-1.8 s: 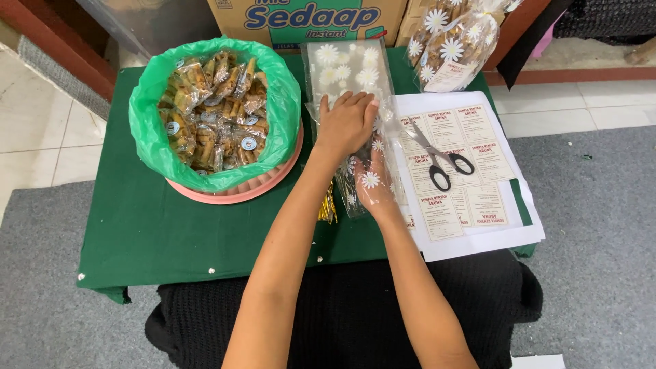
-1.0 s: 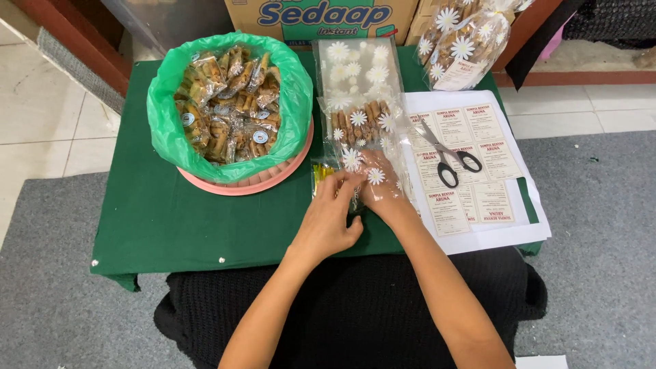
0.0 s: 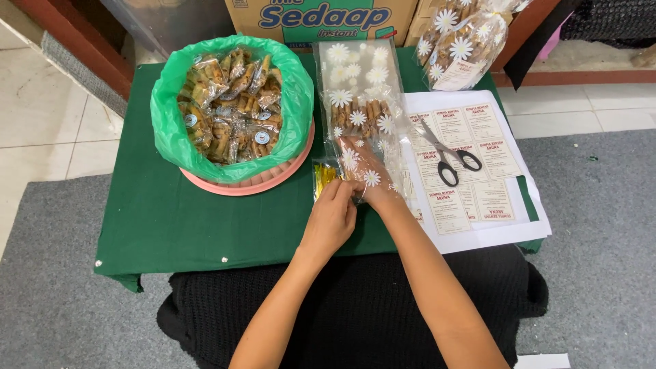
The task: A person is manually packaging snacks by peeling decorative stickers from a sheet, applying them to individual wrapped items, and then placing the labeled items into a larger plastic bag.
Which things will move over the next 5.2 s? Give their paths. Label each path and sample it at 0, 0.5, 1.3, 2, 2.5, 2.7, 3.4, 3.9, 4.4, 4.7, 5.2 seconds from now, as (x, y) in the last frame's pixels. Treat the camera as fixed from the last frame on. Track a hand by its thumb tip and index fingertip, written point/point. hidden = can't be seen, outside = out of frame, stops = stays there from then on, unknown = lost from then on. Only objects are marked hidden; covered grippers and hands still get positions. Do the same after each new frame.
left hand: (348, 202)/(361, 191) (372, 190)/(384, 183) (387, 190)/(395, 190) (386, 190)/(395, 190) (384, 191)/(393, 190) (381, 193)/(391, 192) (380, 191)/(388, 188) (384, 188)/(389, 188) (385, 188)/(390, 188) (392, 196)/(393, 184) (345, 196)/(361, 176)
right hand: (342, 156)/(340, 137) (355, 161)/(362, 160) (362, 164)/(364, 155) (371, 170)/(372, 164) (361, 161)/(363, 151) (340, 160)/(346, 150) (340, 161)/(345, 151) (377, 194)/(379, 183) (347, 163)/(349, 153) (349, 161)/(349, 152) (338, 151)/(339, 139)

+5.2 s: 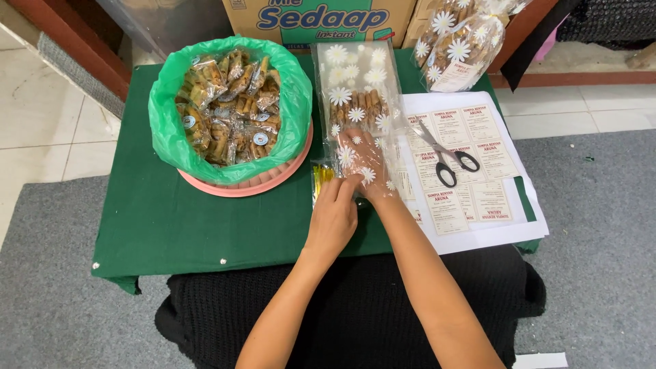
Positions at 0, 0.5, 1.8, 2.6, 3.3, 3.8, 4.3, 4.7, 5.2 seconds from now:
wrapped snack roll packet with round sticker: hidden hidden hidden hidden (268, 119) (241, 116) (304, 148) (335, 175) (350, 197)
left hand: (345, 198)/(361, 179) (382, 188)/(394, 178) (382, 196)/(389, 180) (274, 154)/(276, 135) (276, 125)/(276, 115) (227, 124)/(223, 113) (291, 154)/(288, 136) (331, 175)/(323, 154) (349, 193)/(336, 167)
right hand: (338, 153)/(339, 142) (360, 159)/(378, 128) (360, 146)/(355, 132) (302, 156)/(297, 150) (281, 122)/(274, 113) (269, 123)/(265, 94) (316, 157)/(316, 131) (352, 185)/(357, 156) (375, 204)/(375, 193)

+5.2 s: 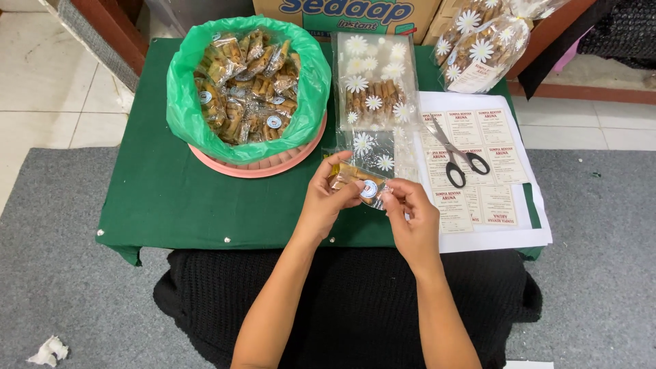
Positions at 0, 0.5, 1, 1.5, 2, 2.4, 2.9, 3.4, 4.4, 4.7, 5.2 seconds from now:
wrapped snack roll packet with round sticker: (362, 186) (391, 206) (396, 200) (387, 187) (380, 163) (370, 165) (365, 157) (355, 140) (353, 136) (351, 134) (350, 130)
left hand: (361, 182)/(350, 155) (373, 192)/(377, 174) (366, 201)/(368, 198) (367, 206)/(380, 192) (378, 206)/(379, 178) (374, 206)/(379, 177) (369, 208)/(375, 179) (366, 210)/(371, 178) (355, 205)/(370, 187) (353, 202)/(367, 203) (351, 197)/(363, 194)
right hand: (387, 194)/(388, 184) (407, 216)/(408, 215) (413, 212)/(421, 210) (397, 209)/(394, 193) (386, 188)/(390, 169) (375, 183)/(375, 177) (369, 176)/(371, 171) (352, 151)/(361, 141) (357, 171)/(357, 172) (355, 164)/(357, 153) (349, 149)/(357, 146)

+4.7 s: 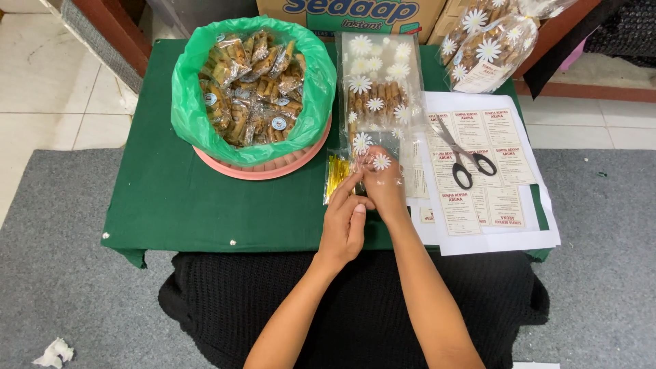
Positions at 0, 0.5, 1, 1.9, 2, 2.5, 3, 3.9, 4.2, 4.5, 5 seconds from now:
wrapped snack roll packet with round sticker: hidden hidden hidden hidden hidden hidden hidden (287, 82) (311, 104) (370, 149) (393, 167)
left hand: (359, 205)/(373, 206) (358, 200)/(369, 196) (357, 205)/(368, 206) (355, 202)/(359, 176) (356, 202)/(360, 177) (350, 203)/(362, 199) (334, 189)/(342, 175) (274, 71)/(272, 70) (291, 114)/(289, 111) (348, 158)/(343, 138) (383, 173)/(381, 155)
right hand: (360, 166)/(361, 155) (354, 151)/(362, 147) (354, 152)/(364, 150) (359, 156)/(361, 146) (361, 155)/(363, 146) (366, 168)/(366, 146) (356, 201)/(356, 202) (302, 100)/(304, 76) (322, 121)/(333, 93) (377, 154)/(390, 123) (380, 208)/(391, 179)

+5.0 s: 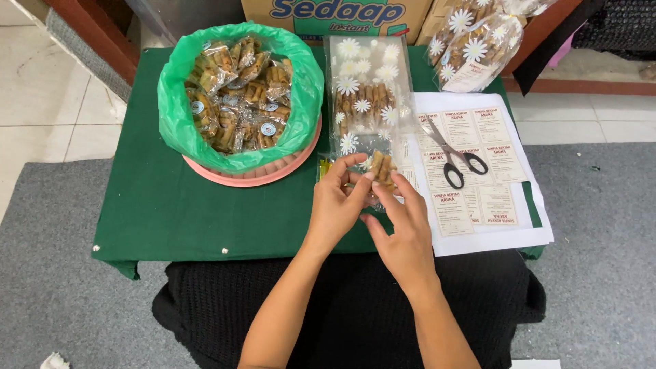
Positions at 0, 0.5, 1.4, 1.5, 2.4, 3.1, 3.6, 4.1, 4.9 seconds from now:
wrapped snack roll packet with round sticker: (379, 171) (389, 192) (381, 210) (377, 206) (384, 194) (372, 161) (363, 156) (359, 142) (356, 137)
left hand: (369, 178)/(368, 159) (375, 194)/(373, 172) (347, 205)/(350, 195) (344, 207)/(353, 201) (351, 208)/(368, 185) (364, 209)/(368, 185) (365, 210)/(367, 187) (361, 208)/(365, 186) (355, 207)/(362, 186)
right hand: (368, 213)/(377, 184) (412, 196)/(401, 190) (395, 228)/(390, 213) (392, 225)/(387, 210) (389, 207)/(389, 211) (365, 202)/(373, 171) (359, 176)/(360, 155) (362, 167)/(365, 151) (361, 164)/(360, 135)

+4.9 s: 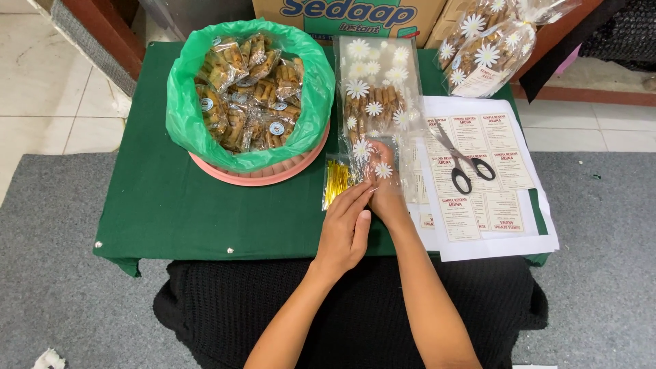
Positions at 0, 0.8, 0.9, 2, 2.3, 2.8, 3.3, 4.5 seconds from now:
wrapped snack roll packet with round sticker: hidden hidden hidden hidden (282, 97) (314, 118) (366, 164) (400, 229)
left hand: (366, 209)/(374, 188) (358, 206)/(373, 200) (353, 205)/(368, 201) (272, 109)/(276, 88) (276, 93)/(280, 91) (314, 102)/(322, 99) (363, 170)/(368, 149) (382, 222)/(389, 216)
right hand: (371, 166)/(370, 136) (369, 175)/(384, 142) (370, 176)/(384, 143) (294, 110)/(287, 100) (297, 108)/(287, 96) (331, 113)/(332, 100) (396, 157)/(407, 144) (420, 239)/(428, 227)

